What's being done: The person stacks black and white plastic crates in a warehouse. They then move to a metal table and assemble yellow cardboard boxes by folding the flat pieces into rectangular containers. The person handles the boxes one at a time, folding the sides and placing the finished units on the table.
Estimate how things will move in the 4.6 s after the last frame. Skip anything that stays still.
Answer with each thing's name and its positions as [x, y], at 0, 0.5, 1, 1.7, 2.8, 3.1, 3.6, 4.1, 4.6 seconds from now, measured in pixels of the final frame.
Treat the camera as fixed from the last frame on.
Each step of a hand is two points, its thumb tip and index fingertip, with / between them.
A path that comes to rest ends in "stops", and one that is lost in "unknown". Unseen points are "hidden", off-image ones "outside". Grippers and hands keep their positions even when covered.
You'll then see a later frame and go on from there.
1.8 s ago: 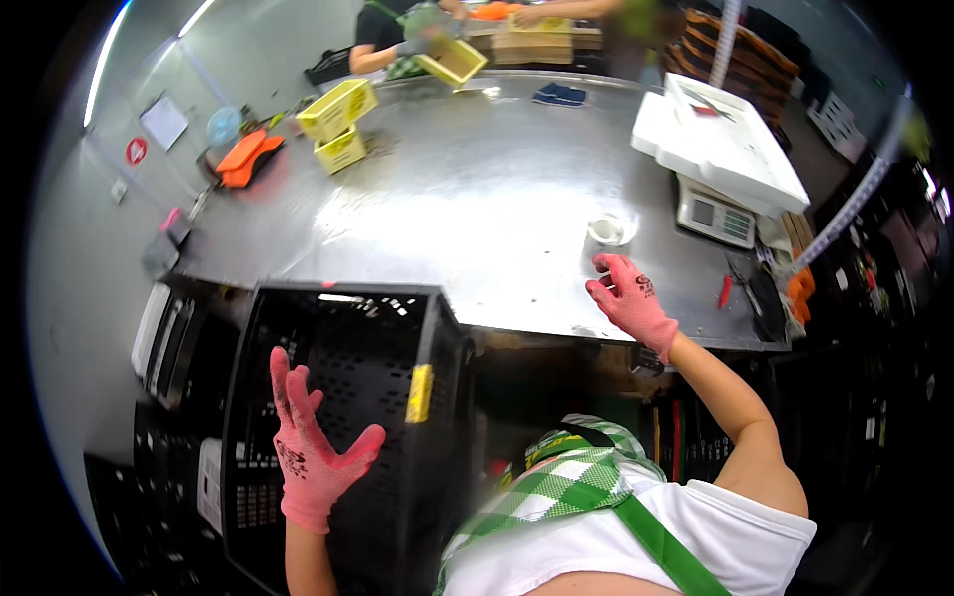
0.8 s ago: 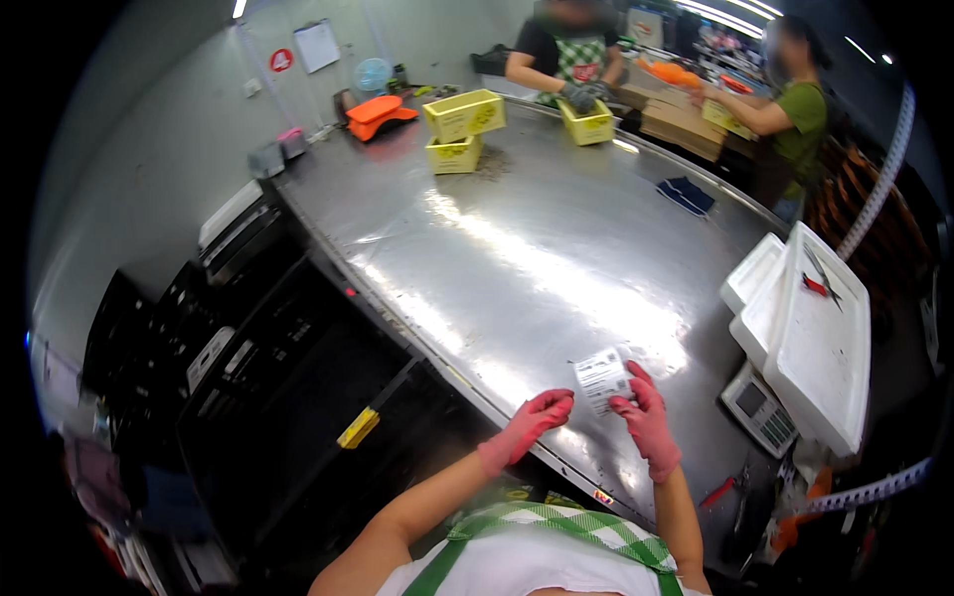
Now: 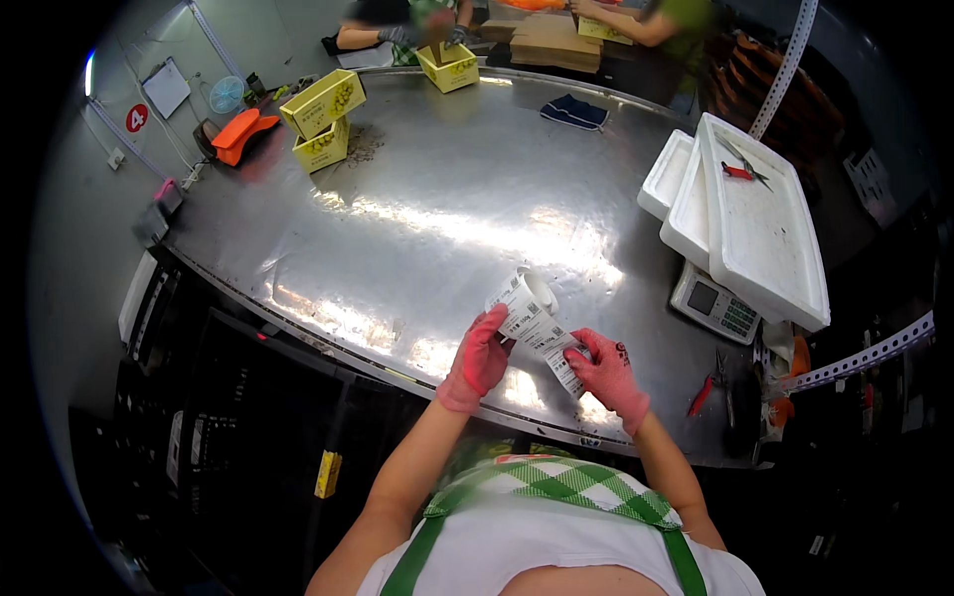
roll of white printed labels: [531, 308] [539, 319] [570, 339] [684, 357] [681, 390] [679, 400] stops
left hand: [498, 312]/[511, 303] [518, 313]/[538, 305] [558, 333]/[569, 326] [624, 358]/[625, 349] [475, 142]/[471, 134] [439, 81]/[442, 94] [434, 92]/[441, 110] [443, 105]/[462, 128] [450, 105]/[459, 127]
right hand: [568, 356]/[565, 342] [590, 380]/[594, 359] [555, 382]/[577, 345] [662, 373]/[669, 364] [633, 168]/[642, 155] [684, 94]/[684, 102] [654, 94]/[652, 99] [636, 106]/[642, 97] [630, 94]/[632, 94]

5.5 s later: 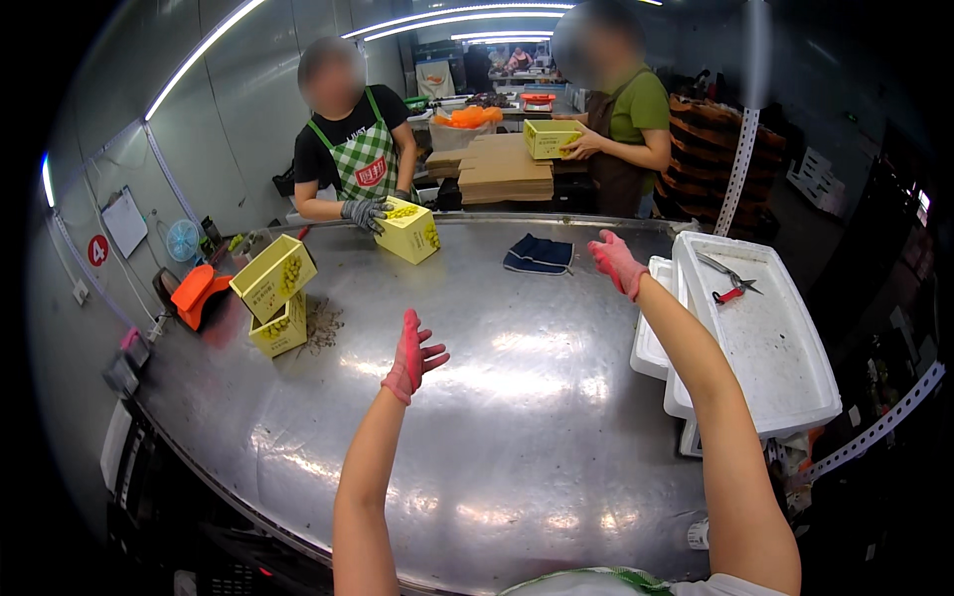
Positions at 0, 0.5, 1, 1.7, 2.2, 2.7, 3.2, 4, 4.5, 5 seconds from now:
assembled yellow cardboard box: [552, 139] [552, 139] [464, 321] [363, 332] [309, 366] [283, 381] [289, 388] stops
stack of flat brown cardboard blanks: hidden hidden hidden [499, 139] [499, 139] [499, 139] [563, 231] [543, 442] [497, 480] [506, 470]
foldable yellow and brown cardboard box blank: hidden hidden hidden hidden hidden hidden [561, 218] [511, 420] [483, 461] [494, 454]
digital weighing scale: [692, 438] [692, 438] [692, 438] [692, 438] [692, 438] [692, 438] [692, 438] [692, 438] [692, 438] [741, 440]
left hand: [412, 310]/[415, 321] [415, 313]/[417, 322] [490, 370]/[480, 331] [366, 365]/[360, 359] [316, 395]/[310, 390] [317, 388]/[310, 366] [450, 332]/[473, 335] [469, 502]/[467, 478] [474, 562]/[467, 546] [498, 550]/[496, 535]
right hand: [586, 244]/[595, 233] [582, 243]/[588, 235] [571, 247]/[571, 248] [579, 274]/[581, 269] [582, 294]/[582, 286] [579, 277]/[579, 284] [590, 275]/[571, 273] [542, 554]/[521, 503] [560, 576]/[558, 564] [681, 442]/[679, 418]

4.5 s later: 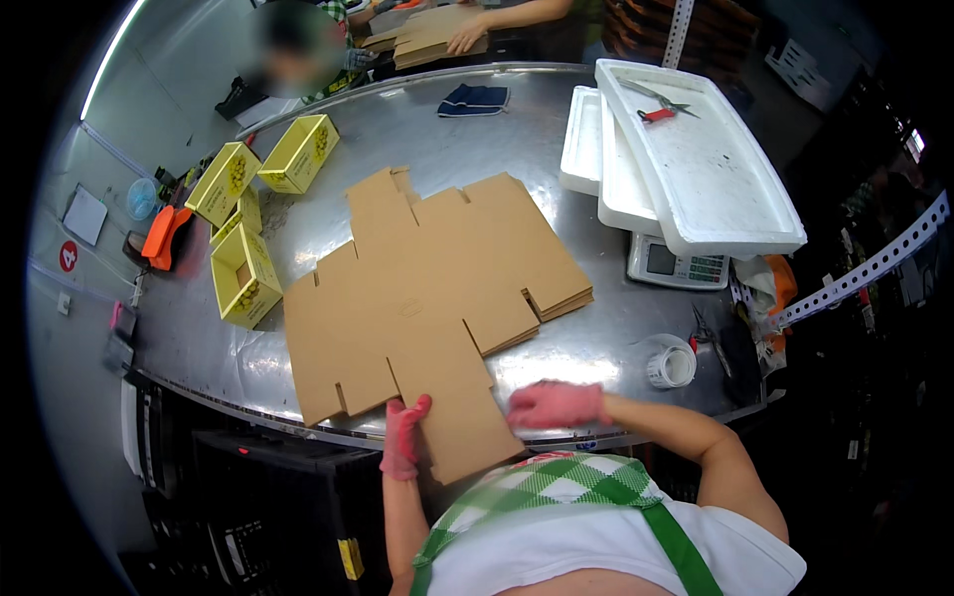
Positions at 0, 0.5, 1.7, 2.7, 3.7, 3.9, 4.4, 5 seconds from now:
stack of flat brown cardboard blanks: [422, 298] [432, 290] [425, 288] [428, 285] [436, 280] stops
foldable yellow and brown cardboard box blank: [422, 294] [434, 288] [432, 283] [429, 282] [442, 276] [439, 274] [436, 268] [454, 263]
digital weighing scale: [678, 265] [695, 272] [672, 230] stops
left hand: [426, 403]/[420, 389] [451, 390]/[449, 375] [352, 349]/[314, 368] [308, 356]/[296, 370] [378, 326]/[363, 325] [406, 328]/[382, 320] [394, 323]/[349, 314] [452, 348]/[447, 313]
right hand: [510, 412]/[511, 401] [633, 272]/[627, 246] [559, 247]/[577, 248] [516, 259]/[533, 252] [541, 245]/[552, 225] [505, 287]/[509, 273] [505, 247]/[517, 226] [517, 276]/[496, 268]

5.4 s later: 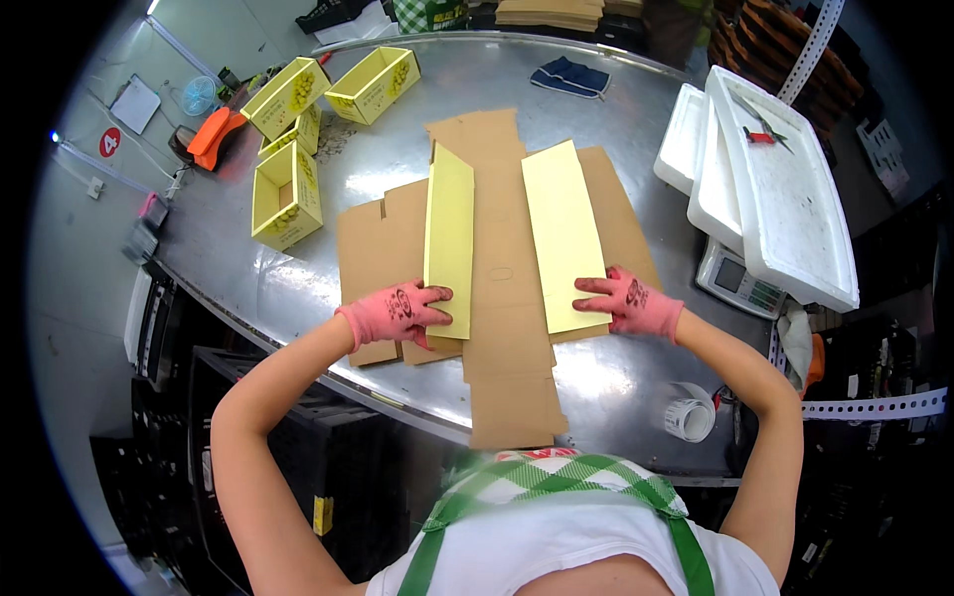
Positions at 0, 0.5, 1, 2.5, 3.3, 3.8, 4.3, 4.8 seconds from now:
foldable yellow and brown cardboard box blank: [501, 253] [503, 259] [514, 306] [517, 250] [516, 247] [526, 257] [525, 259] [525, 265]
left hand: [422, 340]/[450, 318] [460, 292]/[450, 265] [489, 412]/[519, 383] [506, 329]/[484, 294] [513, 338]/[502, 323] [520, 369]/[503, 348] [528, 367]/[548, 330] [514, 368]/[548, 351]
right hand: [605, 322]/[577, 302] [581, 254]/[579, 223] [585, 379]/[546, 372] [552, 334]/[573, 289] [562, 333]/[562, 313] [549, 358]/[561, 348] [547, 354]/[544, 336] [589, 353]/[566, 303]

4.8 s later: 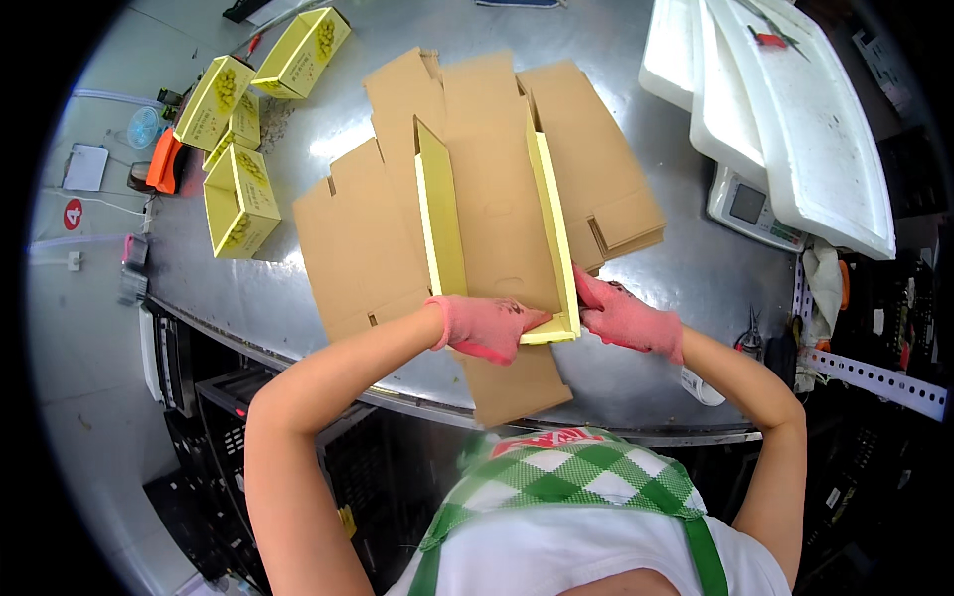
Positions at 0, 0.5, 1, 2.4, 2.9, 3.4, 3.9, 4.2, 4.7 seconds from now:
foldable yellow and brown cardboard box blank: [495, 223] [494, 233] [492, 224] [459, 261] [468, 257] [485, 266] [468, 258] [480, 260] [483, 356]
left hand: [500, 350]/[541, 316] [505, 348]/[543, 329] [509, 362]/[557, 326] [505, 366]/[502, 315] [421, 344]/[425, 310] [451, 355]/[443, 327] [393, 283]/[382, 258] [432, 192]/[409, 157] [458, 290]/[462, 262]
right hand: [587, 318]/[554, 259] [581, 336]/[565, 270] [574, 353]/[565, 277] [520, 358]/[517, 288] [494, 377]/[486, 355] [503, 383]/[485, 364] [467, 341]/[461, 288] [505, 186]/[513, 146] [501, 289]/[480, 275]

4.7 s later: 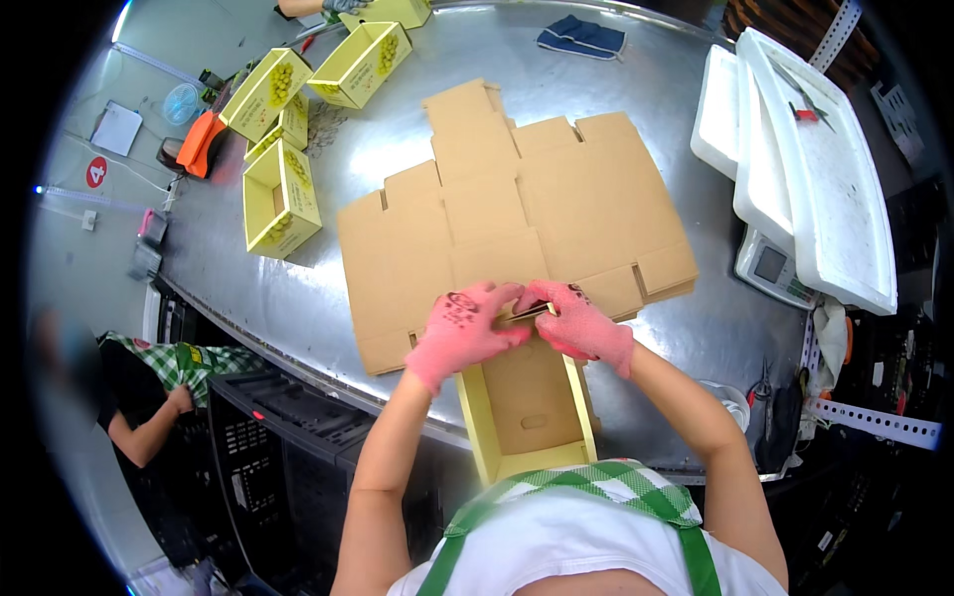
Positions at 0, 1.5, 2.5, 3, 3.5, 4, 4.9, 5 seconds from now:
roll of white printed labels: [726, 405] [726, 405] [521, 238] [293, 338] hidden hidden hidden hidden
foldable yellow and brown cardboard box blank: [525, 387] [532, 394] [550, 381] [564, 388] [546, 390] [538, 391] [557, 376] [555, 376]
left hand: [508, 322]/[514, 296] [517, 338]/[513, 299] [525, 297]/[529, 281] [549, 290]/[542, 259] [535, 322]/[532, 279] [550, 310]/[558, 269] [562, 289]/[574, 266] [563, 288]/[576, 270]
right hand: [549, 326]/[529, 310] [551, 336]/[555, 301] [574, 277]/[568, 241] [344, 323]/[321, 278] [574, 340]/[585, 287] [580, 325]/[584, 288] [601, 291]/[562, 285] [602, 292]/[563, 287]

